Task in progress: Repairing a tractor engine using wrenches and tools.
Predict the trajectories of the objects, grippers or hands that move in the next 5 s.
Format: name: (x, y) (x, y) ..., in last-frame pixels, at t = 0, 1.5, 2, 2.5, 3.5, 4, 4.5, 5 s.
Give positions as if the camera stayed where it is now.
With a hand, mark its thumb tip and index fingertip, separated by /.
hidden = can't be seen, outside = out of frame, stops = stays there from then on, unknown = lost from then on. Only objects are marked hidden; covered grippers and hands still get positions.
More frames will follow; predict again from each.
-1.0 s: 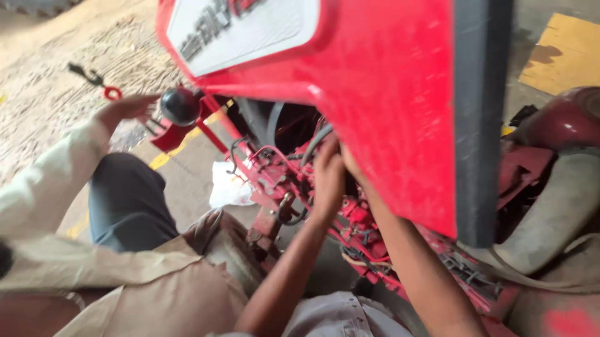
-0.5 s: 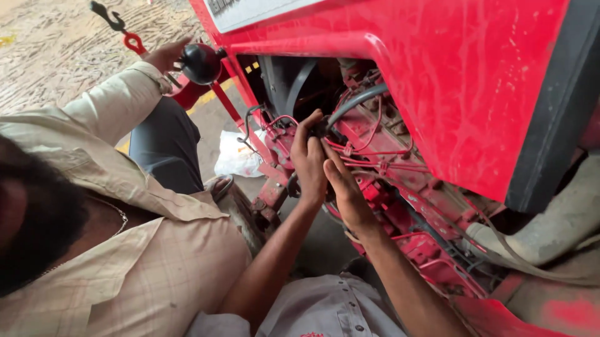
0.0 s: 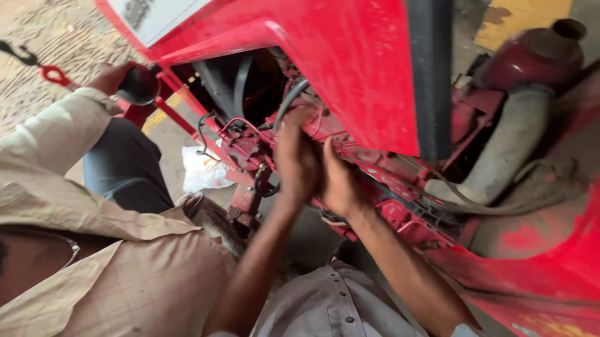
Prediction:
dark cloth rag: hidden (366, 144) (481, 216) (433, 243) outside outside outside outside
left hand: (305, 132)/(310, 110) (370, 122)/(384, 121) (470, 211)/(486, 181) (447, 218)/(467, 209) outside outside outside outside
right hand: (335, 138)/(296, 135) (390, 171)/(373, 163) (566, 159)/(532, 122) (540, 172)/outside outside outside outside outside

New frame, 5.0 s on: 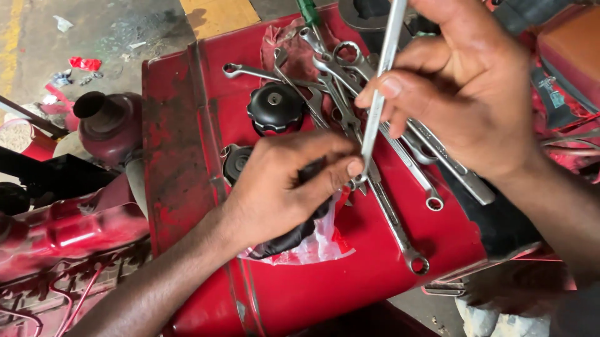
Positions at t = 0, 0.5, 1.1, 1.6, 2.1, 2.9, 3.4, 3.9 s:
dark cloth rag: (296, 225) (279, 170) (245, 150) (133, 186) outside hidden hidden hidden
slim silver ring wrench: (382, 84) (379, 84) (310, 79) (203, 85) outside outside hidden hidden
left hand: (353, 165)/(353, 154) (288, 115)/(293, 83) (235, 60)/(247, 29) (95, 118)/(104, 99) (8, 224)/outside outside outside outside
right hand: (391, 81)/outside (386, 95)/(368, 41) (338, 95)/(305, 84) unknown

